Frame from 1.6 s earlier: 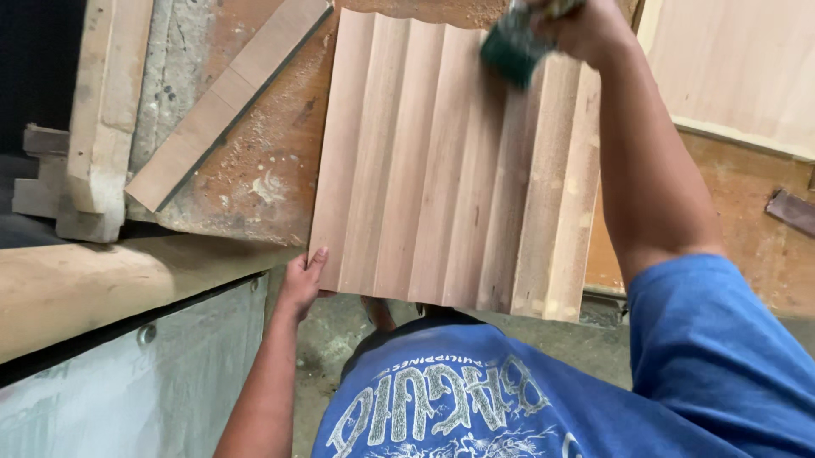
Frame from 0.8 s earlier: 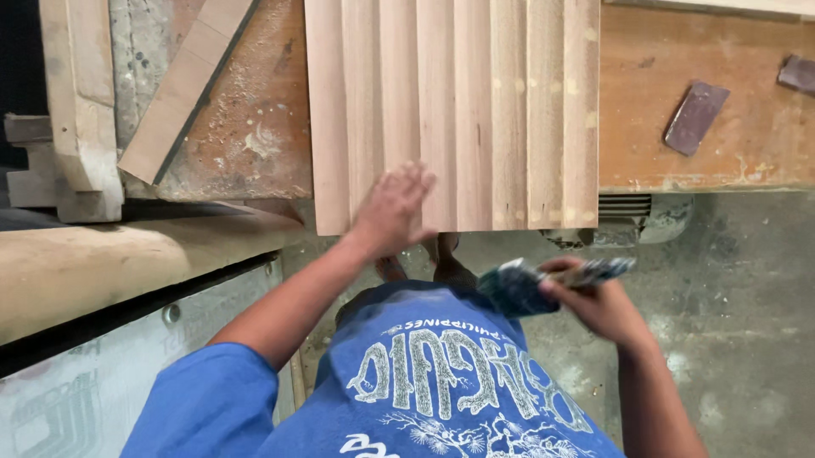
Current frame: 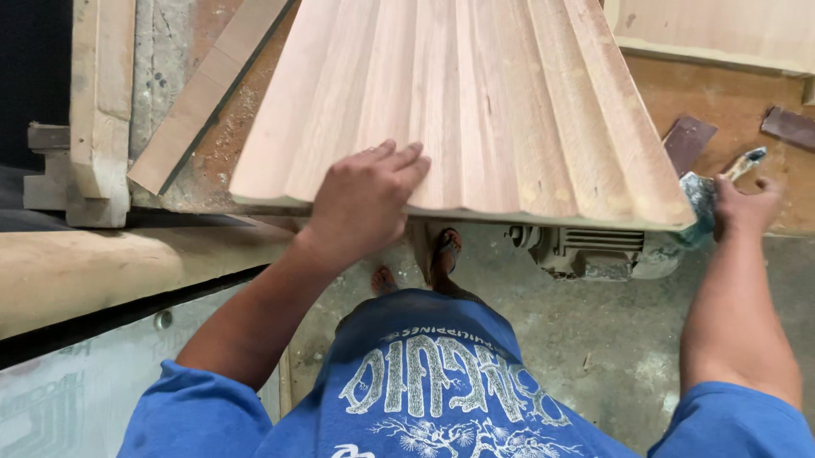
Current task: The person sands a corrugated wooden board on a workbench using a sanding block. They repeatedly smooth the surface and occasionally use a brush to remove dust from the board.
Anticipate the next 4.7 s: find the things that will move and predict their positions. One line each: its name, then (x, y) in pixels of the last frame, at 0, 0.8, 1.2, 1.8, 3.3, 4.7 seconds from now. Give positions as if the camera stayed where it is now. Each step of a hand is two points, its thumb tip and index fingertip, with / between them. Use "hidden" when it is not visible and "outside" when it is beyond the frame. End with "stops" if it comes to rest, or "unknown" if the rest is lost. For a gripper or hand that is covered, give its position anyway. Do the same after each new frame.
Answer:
corrugated wooden board: (452, 83) (457, 103) (453, 112) (461, 112) (457, 120) (457, 120)
maroon sandpaper block: (688, 142) (688, 142) (689, 130) (708, 115) (470, 57) (461, 97)
left hand: (393, 190)/(434, 160) (398, 220)/(420, 211) (397, 227)/(424, 204) (420, 226)/(444, 198) (372, 123)/(345, 82) (407, 129)/(389, 111)
right hand: (718, 172)/(752, 178) (688, 172)/(721, 167) (646, 136)/(670, 146) (716, 124)/(731, 109) (410, 116)/(465, 69) (466, 124)/(461, 104)

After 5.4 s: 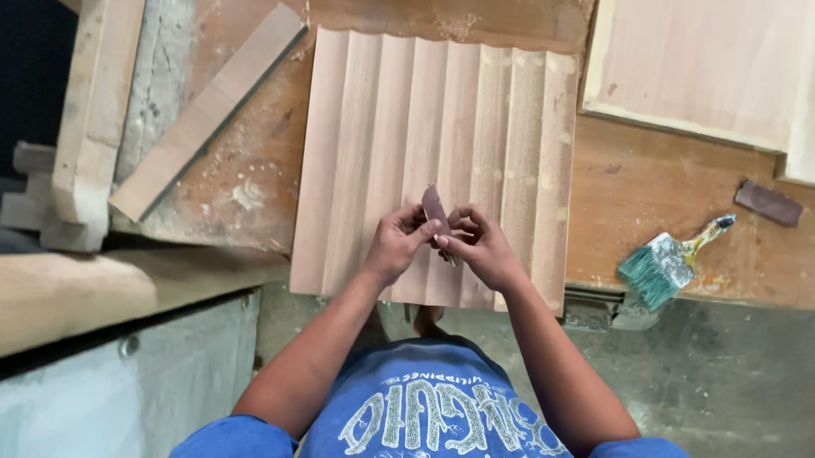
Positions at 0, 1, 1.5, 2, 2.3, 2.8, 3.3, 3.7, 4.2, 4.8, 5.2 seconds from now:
maroon sandpaper block: (438, 219) (464, 165) (473, 134) (476, 91) (471, 142) (473, 118) (475, 89) (472, 118) (472, 108) (477, 55) (476, 69)
left hand: (444, 222)/(442, 213) (508, 209)/(468, 152) (519, 172)/(471, 114) (528, 133)/(475, 77) (523, 187)/(475, 125) (524, 157)/(475, 100) (527, 130)/(476, 75) (524, 154)/(473, 94) (525, 148)/(473, 88) (529, 108)/(481, 51) (525, 116)/(479, 57)
right hand: (436, 241)/(447, 222) (526, 111)/(548, 84) (532, 112)/(550, 84) (532, 115)/(550, 85) (532, 116)/(549, 85) (532, 116)/(549, 86) (532, 116)/(548, 86) (533, 112)/(550, 83) (532, 113)/(549, 84) (530, 120)/(548, 88) (528, 119)/(547, 86)

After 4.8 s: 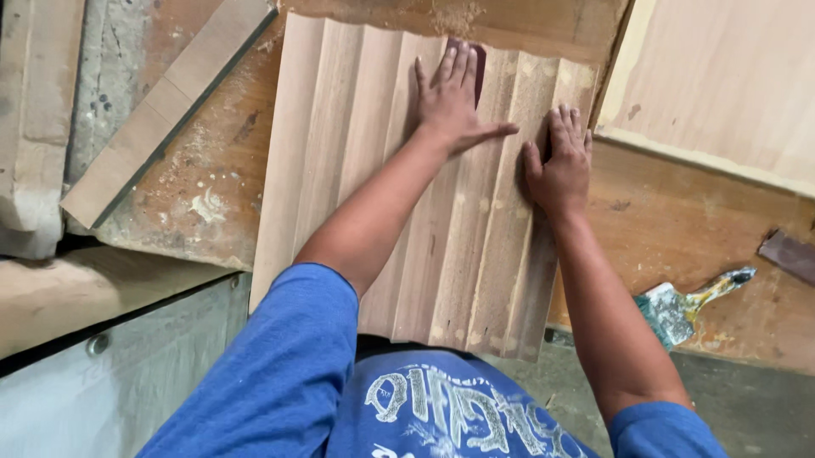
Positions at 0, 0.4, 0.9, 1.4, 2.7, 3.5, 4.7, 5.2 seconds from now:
maroon sandpaper block: (465, 73) (462, 89) (467, 67) (461, 87) (456, 144) (422, 272) (416, 223) (421, 231)
left hand: (519, 146)/(472, 65) (514, 154)/(470, 72) (521, 140)/(469, 53) (517, 154)/(465, 69) (508, 208)/(461, 121) (430, 310)/(440, 275) (326, 99)/(279, 45) (331, 105)/(303, 48)
right hand: (525, 147)/(551, 112) (523, 146)/(550, 110) (524, 144)/(552, 109) (524, 143)/(552, 108) (523, 145)/(553, 107) (506, 179)/(523, 152) (410, 230)/(414, 216) (357, 232)/(411, 197)

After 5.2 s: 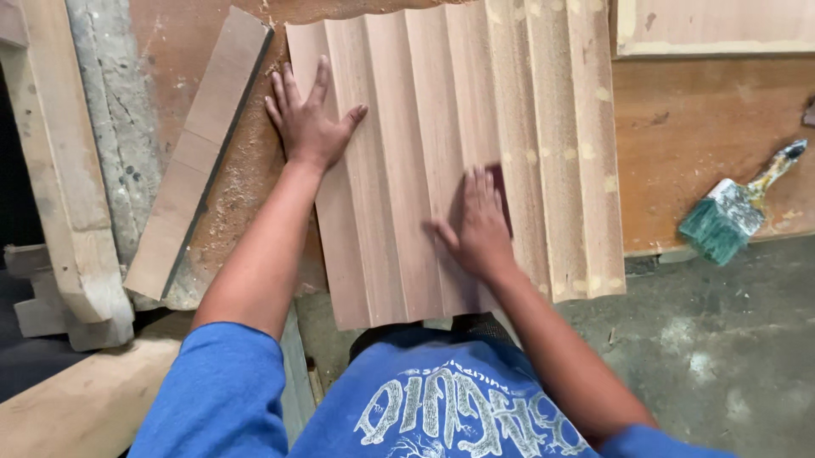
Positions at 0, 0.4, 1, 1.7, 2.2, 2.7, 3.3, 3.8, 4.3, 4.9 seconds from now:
maroon sandpaper block: (493, 197) (487, 182) (483, 190) (478, 109) (481, 150) (476, 146) (474, 108) (477, 173) (477, 195) (470, 125)
left hand: (367, 104)/(323, 56) (379, 82)/(328, 46) (400, 87)/(355, 36) (401, 89)/(358, 38) (397, 97)/(361, 42) (400, 90)/(356, 38) (400, 91)/(355, 39) (396, 98)/(356, 43) (401, 91)/(354, 40) (402, 92)/(357, 41)
right hand: (430, 219)/(471, 168) (430, 212)/(472, 160) (428, 224)/(469, 160) (410, 155)/(463, 88) (416, 194)/(469, 132) (416, 189)/(466, 115) (412, 157)/(462, 87) (418, 220)/(466, 145) (421, 235)/(468, 165) (409, 165)/(465, 105)

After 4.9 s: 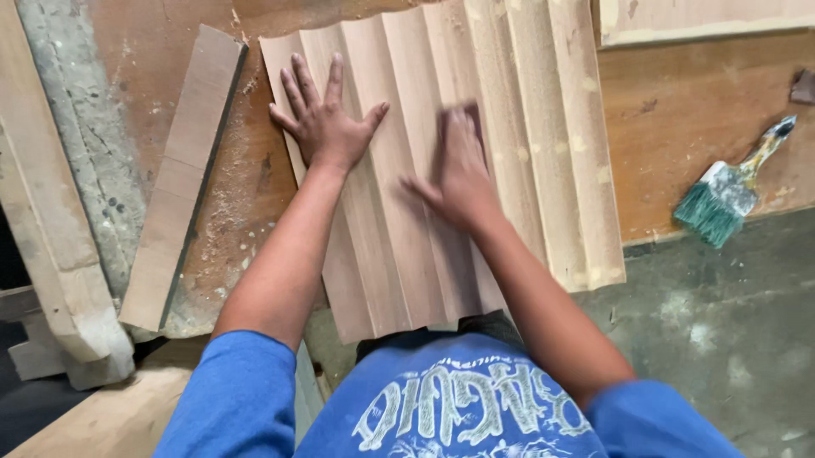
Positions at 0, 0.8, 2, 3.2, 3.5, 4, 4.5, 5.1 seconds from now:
maroon sandpaper block: (461, 134) (481, 206) (466, 139) (486, 254) (456, 109) (463, 145) (471, 156) (455, 92)
left hand: (389, 103)/(338, 54) (389, 102)/(336, 54) (387, 103)/(333, 53) (382, 140)/(335, 93) stops
right hand: (402, 179)/(454, 113) (426, 251)/(472, 187) (403, 191)/(452, 118) (437, 297)/(471, 225) (402, 167)/(445, 94) (412, 209)/(453, 132) (417, 217)/(457, 138) (399, 158)/(441, 75)

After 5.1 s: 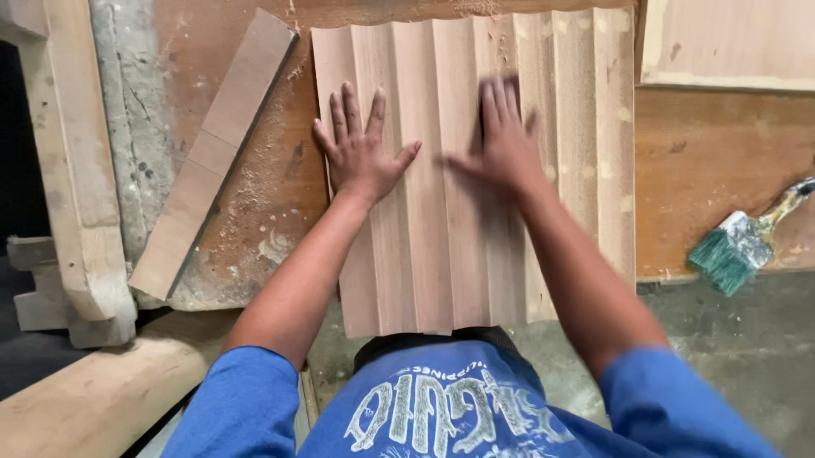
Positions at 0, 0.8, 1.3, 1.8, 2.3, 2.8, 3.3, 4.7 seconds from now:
maroon sandpaper block: (499, 106) (499, 166) (501, 180) (502, 256) (504, 195) (501, 180) (510, 249) (503, 158)
left hand: (420, 141)/(378, 87) (418, 141)/(378, 86) (420, 139)/(379, 86) (396, 143)/(352, 106) (384, 133)/(348, 99) (386, 130)/(354, 96) (404, 159)/(352, 117) (401, 163)/(362, 118)
right hand: (435, 161)/(487, 88) (438, 216)/(489, 134) (444, 231)/(493, 162) (444, 303)/(493, 248) (441, 249)/(494, 185) (442, 232)/(492, 167) (450, 292)/(501, 230) (442, 203)/(502, 139)

